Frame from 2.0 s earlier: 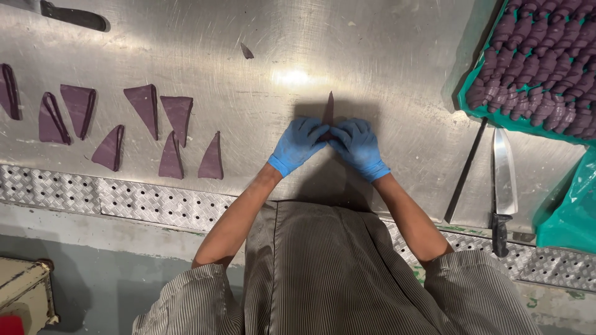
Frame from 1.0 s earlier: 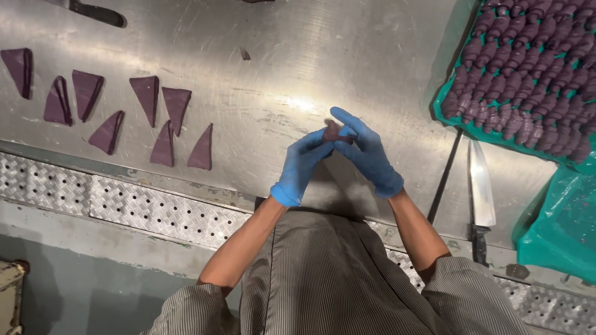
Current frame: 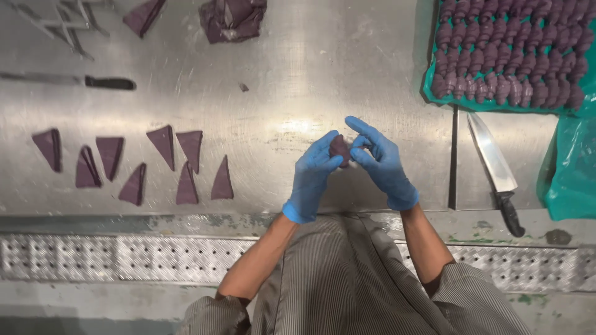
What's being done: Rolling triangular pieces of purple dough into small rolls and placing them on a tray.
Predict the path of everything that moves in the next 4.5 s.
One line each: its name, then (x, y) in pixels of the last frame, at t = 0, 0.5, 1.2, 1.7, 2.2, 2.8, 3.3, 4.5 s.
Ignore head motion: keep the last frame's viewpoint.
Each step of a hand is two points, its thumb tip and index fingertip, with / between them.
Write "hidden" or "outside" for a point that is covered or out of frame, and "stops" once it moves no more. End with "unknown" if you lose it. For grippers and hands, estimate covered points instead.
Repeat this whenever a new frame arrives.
purple dough piece: (340, 151) (419, 119) outside outside hidden hidden hidden hidden
purple dough piece: (186, 187) (186, 187) (186, 187) (186, 187) (186, 187) (209, 175) (158, 205) (342, 151)
purple dough piece: (186, 187) (186, 187) (186, 187) (186, 187) (186, 187) (216, 173) (188, 194) (345, 154)
left hand: (340, 160)/(341, 142) (409, 120)/(417, 111) (403, 83)/(385, 64) (402, 92)/(385, 71) (352, 112)/(345, 106) (249, 174)/(230, 172) (252, 176)/(242, 167) (335, 180)/(327, 156)
right hand: (352, 153)/(350, 122) (426, 121)/(428, 96) outside outside (498, 1)/outside (383, 126)/(386, 109) (280, 191)/(273, 170) (348, 152)/(341, 145)

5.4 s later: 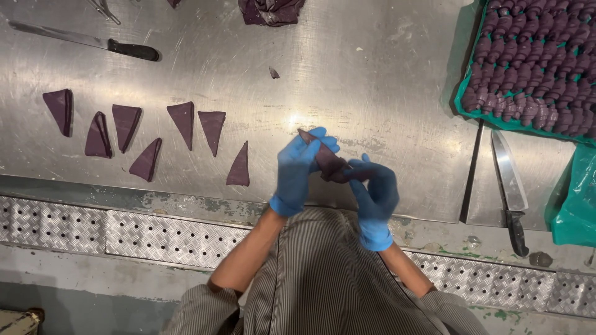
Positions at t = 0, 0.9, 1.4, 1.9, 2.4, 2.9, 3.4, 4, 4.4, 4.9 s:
purple dough piece: (328, 162) (342, 196) (342, 178) (319, 163) (336, 184) (325, 170) (321, 157) stops
purple dough piece: (354, 173) (356, 181) (379, 211) (404, 163) (377, 138) stops
left hand: (315, 143)/(323, 130) (337, 185)/(353, 186) (335, 163)/(353, 163) (322, 169)/(330, 169) (332, 184)/(346, 188) (319, 180)/(326, 188) (330, 206)/(328, 180) (309, 181)/(309, 168) (301, 181)/(309, 170) (310, 177)/(308, 174)
right hand: (352, 180)/(361, 170) (351, 189)/(363, 154) (368, 222)/(408, 196) (402, 167)/(427, 134) (369, 160)/(365, 174) (326, 153)/(317, 155) (322, 148)/(314, 145) (322, 173)/(337, 147) (328, 182)/(326, 171) (327, 182)/(326, 176)

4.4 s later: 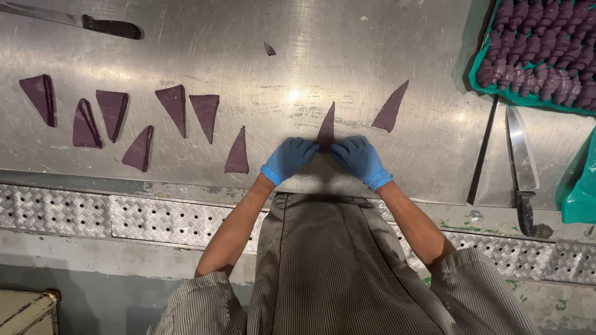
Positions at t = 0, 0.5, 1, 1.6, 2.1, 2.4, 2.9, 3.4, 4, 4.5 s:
purple dough piece: (326, 132) (328, 134) (330, 131) (321, 134) (331, 144) (339, 145) (326, 135) (326, 129) (327, 111) (330, 117)
left hand: (308, 157)/(316, 145) (317, 152)/(314, 149) (323, 171)/(327, 158) (338, 178)/(332, 155) (326, 148)/(326, 133) (338, 155)/(331, 134) (322, 155)/(306, 144) (345, 175)/(330, 146) (349, 176)/(333, 145) (345, 174)/(339, 141)
right hand: (336, 157)/(334, 145) (335, 157)/(333, 150) (328, 138)/(337, 128) (324, 134)/(326, 123) (350, 135)/(345, 124) (357, 129)/(331, 144) (324, 120)/(317, 119) (324, 115)/(317, 114) (323, 52)/(316, 58) (335, 42)/(334, 32)

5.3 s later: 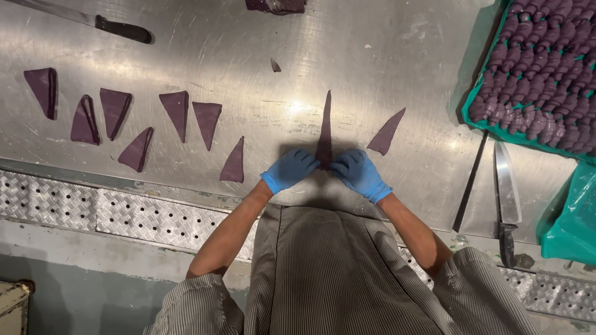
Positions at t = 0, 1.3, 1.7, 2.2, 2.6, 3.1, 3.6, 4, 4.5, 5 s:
purple dough piece: (325, 142) (326, 139) (324, 143) (324, 143) (323, 141) (321, 142) (321, 140) (320, 141) (325, 135) (330, 126)
left hand: (306, 171)/(316, 162) (322, 168)/(317, 160) (321, 171)/(318, 155) (312, 167)/(318, 161) (313, 168)/(316, 158) (314, 164)/(317, 154) (315, 159)/(315, 145) (318, 156)/(318, 142) (321, 151)/(333, 131) (323, 129)/(328, 119)
right hand: (335, 174)/(334, 165) (327, 166)/(337, 161) (326, 169)/(333, 156) (331, 171)/(329, 161) (330, 164)/(325, 158) (327, 166)/(330, 152) (324, 161)/(324, 150) (324, 156)/(325, 145) (328, 153)/(331, 143) (336, 135)/(335, 106)

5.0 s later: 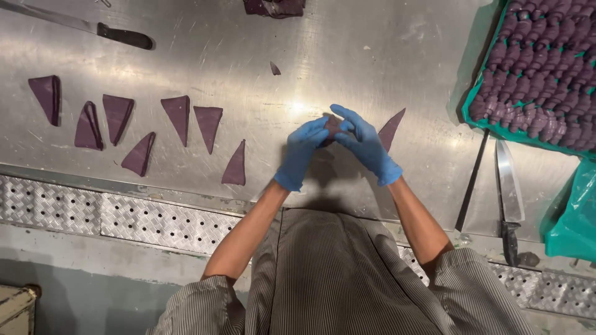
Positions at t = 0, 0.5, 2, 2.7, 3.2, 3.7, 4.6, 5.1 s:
purple dough piece: (331, 128) (347, 140) (369, 141) (570, 80) outside outside hidden hidden
purple dough piece: (389, 131) (389, 131) (389, 131) (452, 83) (391, 131) (357, 158) (375, 140) (359, 143)
left hand: (323, 132)/(329, 122) (338, 144)/(347, 127) (363, 143)/(378, 133) (395, 112)/(385, 96) unknown
right hand: (336, 138)/(335, 109) (358, 149)/(358, 111) (385, 144)/(394, 112) (566, 85)/(560, 73) outside outside (361, 144)/(354, 142) (353, 161)/(349, 151)

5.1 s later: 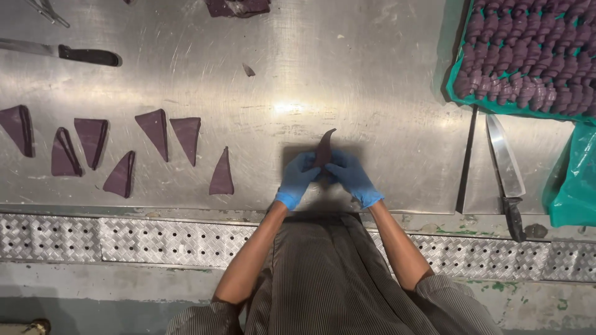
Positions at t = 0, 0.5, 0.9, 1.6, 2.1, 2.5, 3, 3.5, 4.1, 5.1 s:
purple dough piece: (323, 155) (324, 165) (326, 171) (325, 167) (327, 169) (316, 156) (316, 146) (316, 129) (316, 139) (315, 148)
left hand: (318, 169)/(318, 157) (317, 183)/(313, 168) (316, 188)/(317, 177) (320, 177)/(325, 167) (327, 179)/(327, 163) (323, 196)/(313, 166) (326, 195)/(321, 164) (331, 193)/(323, 161) (330, 193)/(325, 161) (302, 172)/(303, 169)
right hand: (327, 166)/(323, 155) (330, 177)/(326, 169) (331, 186)/(328, 173) (331, 167)/(327, 160) (330, 150)/(321, 153) (314, 146)/(308, 146) (315, 136)/(309, 138) (318, 79)/(313, 84) (328, 72)/(326, 62) (323, 176)/(324, 169)

